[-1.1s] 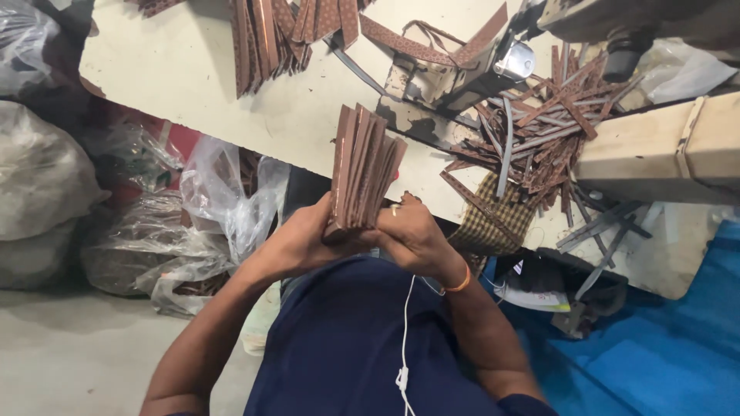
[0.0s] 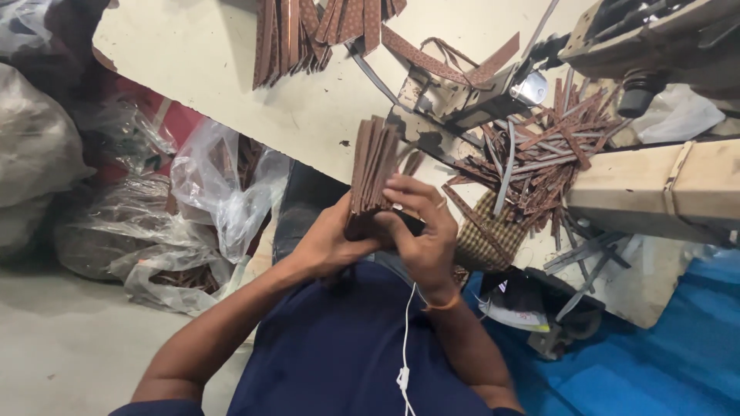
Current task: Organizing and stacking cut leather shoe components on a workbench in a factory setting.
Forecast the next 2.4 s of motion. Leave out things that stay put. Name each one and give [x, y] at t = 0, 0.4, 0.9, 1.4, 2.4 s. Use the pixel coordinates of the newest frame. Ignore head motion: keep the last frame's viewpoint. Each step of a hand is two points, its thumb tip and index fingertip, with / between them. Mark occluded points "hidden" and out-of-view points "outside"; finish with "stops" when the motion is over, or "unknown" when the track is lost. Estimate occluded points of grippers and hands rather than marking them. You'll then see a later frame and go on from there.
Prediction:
thick stack of brown V-shaped leather pieces: [371, 185] [362, 177] [361, 164] outside outside
small bunch of brown patterned leather pieces: [348, 18] [348, 18] [348, 18] [348, 18] outside
left hand: [385, 243]/[383, 198] [380, 232]/[371, 191] [378, 213]/[362, 175] outside outside
right hand: [394, 213]/[405, 195] [500, 215]/[491, 219] [404, 174]/[405, 168] [403, 73]/[399, 70] outside

